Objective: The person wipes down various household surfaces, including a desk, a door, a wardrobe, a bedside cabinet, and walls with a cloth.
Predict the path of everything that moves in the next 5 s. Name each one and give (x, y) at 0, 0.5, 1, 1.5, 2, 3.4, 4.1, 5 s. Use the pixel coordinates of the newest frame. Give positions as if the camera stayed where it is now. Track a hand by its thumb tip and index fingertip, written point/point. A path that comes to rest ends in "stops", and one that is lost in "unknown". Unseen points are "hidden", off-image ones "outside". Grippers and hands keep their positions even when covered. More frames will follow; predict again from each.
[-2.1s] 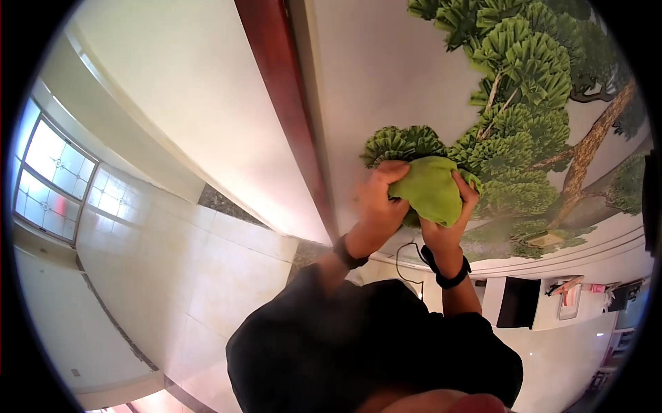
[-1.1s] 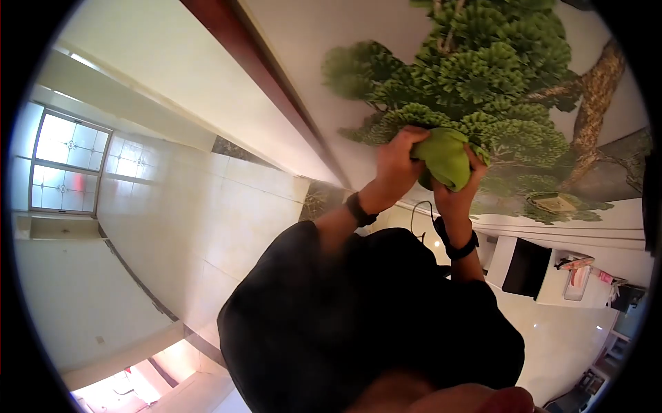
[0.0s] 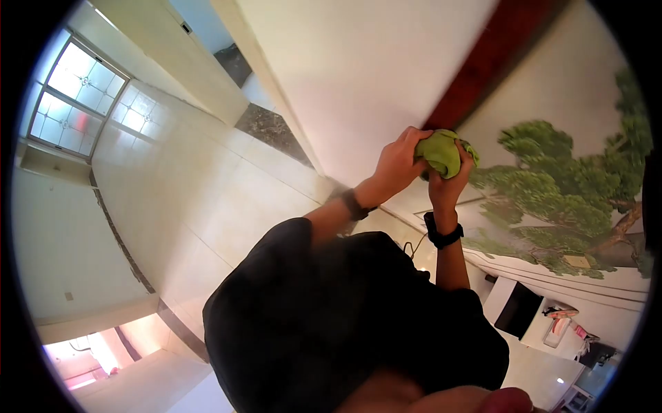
green cloth: (442, 153) (357, 126) (253, 64) (259, 77) (251, 63) (266, 14) (281, 32) (267, 62)
left hand: (430, 159)/(430, 133) (342, 127)/(340, 114) (245, 72)/(237, 58) (248, 75)/(246, 62) (233, 51)/(230, 37) (271, 12)/(278, 3) (289, 32)/(294, 24) (272, 57)/(278, 48)
right hand: (433, 160)/(457, 142) (351, 132)/(366, 117) (250, 74)/(256, 48) (259, 91)/(273, 69) (270, 74)/(288, 71) (262, 18)/(268, 9) (273, 34)/(280, 25) (266, 67)/(268, 65)

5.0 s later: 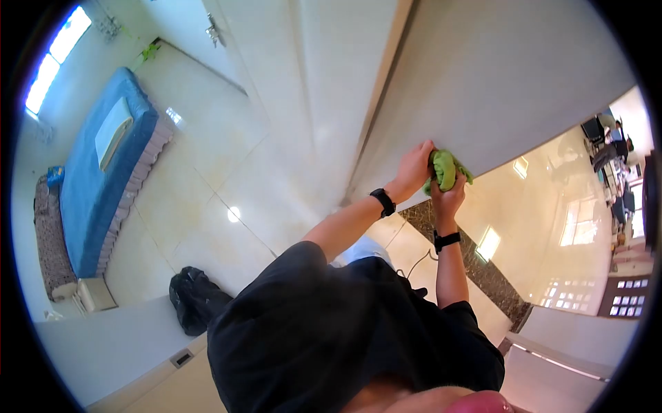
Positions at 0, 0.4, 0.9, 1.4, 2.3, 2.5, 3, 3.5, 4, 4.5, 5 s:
green cloth: (445, 168) (388, 152) (337, 99) (345, 65) (350, 59) (361, 83) (373, 87) (366, 106) (360, 129) (263, 158) (195, 404)
left hand: (432, 165)/(432, 150) (376, 152)/(372, 135) (330, 95)/(325, 81) (334, 62)/(330, 44) (340, 55)/(334, 35) (354, 81)/(349, 61) (361, 88)/(360, 63) (356, 105)/(354, 83) (345, 126)/(345, 113) (256, 172)/(239, 162) (215, 411)/outside
right hand: (433, 179)/(452, 166) (381, 163)/(399, 143) (329, 110)/(346, 87) (336, 79)/(363, 58) (339, 77)/(367, 50) (345, 99)/(378, 74) (362, 95)/(397, 87) (355, 114)/(388, 107) (349, 137)/(375, 131) (271, 164)/(269, 143) (214, 395)/(175, 396)

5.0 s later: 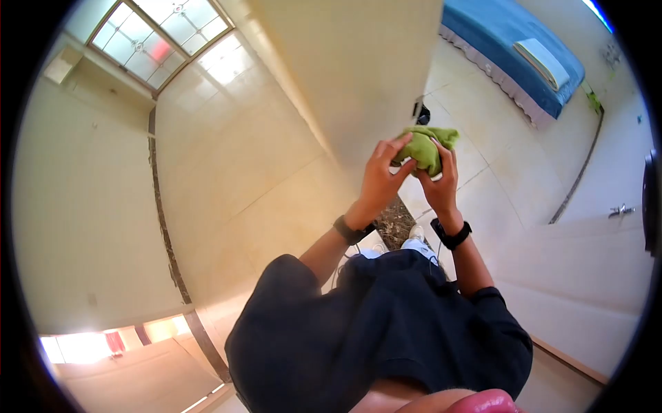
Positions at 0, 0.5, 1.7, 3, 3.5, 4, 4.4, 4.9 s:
green cloth: (422, 150) (322, 82) (320, 124) (406, 64) (403, 94) (407, 54) (421, 62) (422, 63)
left hand: (413, 162)/(409, 135) (318, 97)/(298, 73) (310, 129)/(299, 111) (403, 70)/(385, 48) (401, 101)/(389, 80) (403, 60)/(388, 40) (415, 72)/(405, 51) (414, 77)/(406, 54)
right hand: (420, 166)/(432, 139) (325, 98)/(326, 64) (322, 137)/(323, 111) (405, 81)/(409, 43) (403, 108)/(404, 78) (404, 73)/(411, 29) (420, 78)/(429, 38) (419, 74)/(425, 40)

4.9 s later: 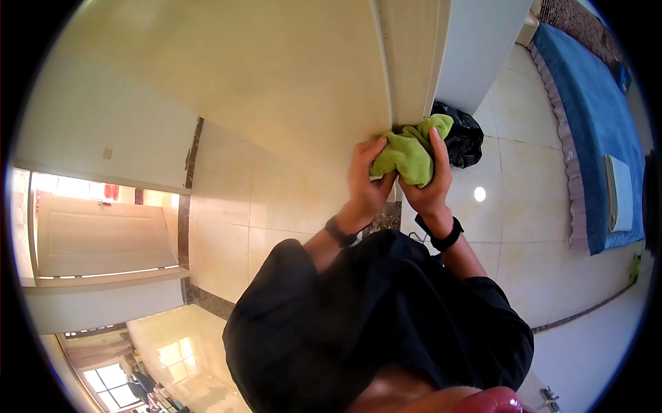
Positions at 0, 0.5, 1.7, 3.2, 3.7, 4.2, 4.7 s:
green cloth: (408, 155) (422, 149) (329, 324) (287, 393) (294, 383) (292, 386) (312, 370)
left hand: (394, 162)/(384, 139) (408, 153)/(399, 136) (325, 316)/(342, 327) (288, 389)/(286, 397) (295, 376)/(298, 384) (293, 382)/(293, 392) (312, 362)/(319, 375)
right hand: (400, 164)/(433, 127) (414, 160)/(440, 124) (325, 321)/(335, 336) (293, 389)/(291, 401) (295, 379)/(296, 390) (300, 381)/(298, 391) (313, 365)/(310, 378)

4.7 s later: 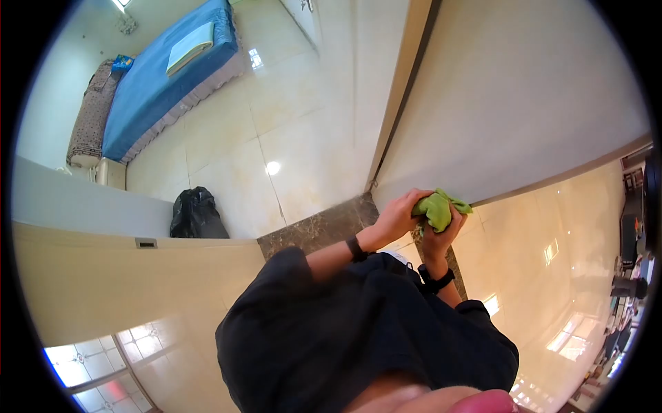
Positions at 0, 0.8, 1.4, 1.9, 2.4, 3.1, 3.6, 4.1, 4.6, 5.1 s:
green cloth: (437, 209) (358, 94) (372, 65) (343, 29) (352, 21) (359, 28) (336, 21) outside (330, 12) outside
left hand: (424, 218)/(431, 192) (350, 102)/(348, 79) (365, 68)/(372, 46) (339, 35)/(341, 20) (350, 24)/(354, 4) (350, 29)/(358, 10) (332, 24)/(337, 12) outside (328, 15)/(333, 4) outside
right hand: (430, 214)/(448, 201) (355, 108)/(369, 77) (361, 81)/(386, 61) (336, 37)/(349, 18) (346, 33)/(365, 15) (358, 41)/(377, 26) (333, 29)/(341, 12) outside (328, 17)/(337, 5) outside

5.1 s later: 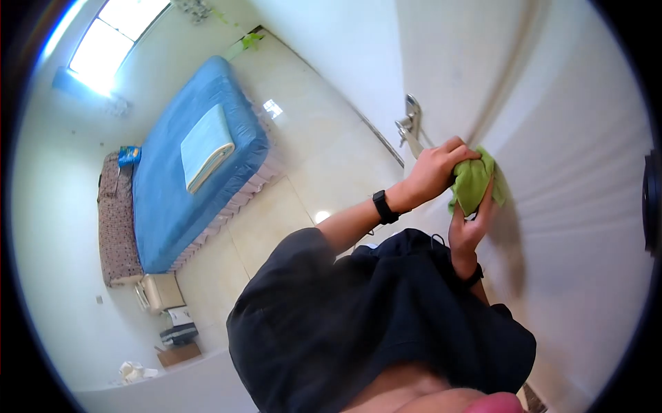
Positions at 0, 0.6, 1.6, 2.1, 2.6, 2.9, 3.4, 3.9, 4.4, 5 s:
green cloth: (474, 181) (372, 118) (155, 251) (142, 315) (133, 340) (135, 358) (130, 376) (141, 374) (132, 376) (143, 374)
left hand: (463, 169)/(475, 157) (358, 122)/(359, 110) (158, 254)/(152, 256) (143, 315)/(141, 320) (132, 339)/(129, 343) (135, 354)/(132, 362) (133, 374)/(128, 377) (141, 370)/(139, 376) (133, 374)/(128, 378) (142, 372)/(139, 377)
right hand: (461, 195)/(491, 176) (371, 131)/(380, 110) (159, 248)/(149, 249) (147, 311)/(141, 315) (139, 336)/(133, 339) (140, 355)/(135, 359) (134, 374)/(128, 379) (143, 373)/(141, 378) (137, 376)/(133, 380) (145, 373)/(147, 379)

